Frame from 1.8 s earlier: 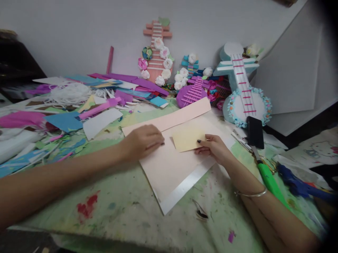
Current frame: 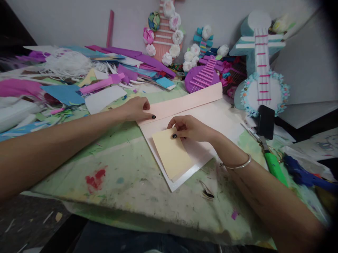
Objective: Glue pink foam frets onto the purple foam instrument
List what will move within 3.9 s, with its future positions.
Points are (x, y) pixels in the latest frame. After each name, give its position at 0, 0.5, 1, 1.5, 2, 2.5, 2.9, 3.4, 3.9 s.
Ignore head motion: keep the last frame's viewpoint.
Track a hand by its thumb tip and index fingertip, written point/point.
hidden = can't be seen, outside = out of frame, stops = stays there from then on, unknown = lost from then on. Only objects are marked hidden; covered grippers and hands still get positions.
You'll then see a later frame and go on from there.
left hand: (155, 117)/(148, 111) (152, 111)/(147, 109) (150, 107)/(146, 106) (149, 107)/(146, 105) (149, 107)/(147, 104) (149, 106)/(148, 99) (151, 140)/(161, 143) (144, 152)/(162, 152) (145, 153)/(162, 152)

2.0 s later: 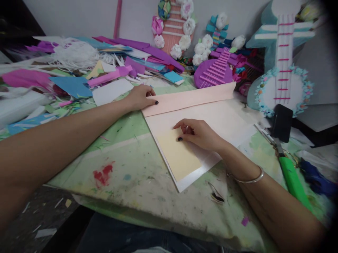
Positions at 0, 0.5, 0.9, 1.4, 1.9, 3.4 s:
left hand: (157, 103)/(154, 99) (156, 102)/(156, 94) (160, 137)/(169, 141) (152, 150)/(170, 151) (153, 150)/(170, 150) (156, 142)/(170, 140)

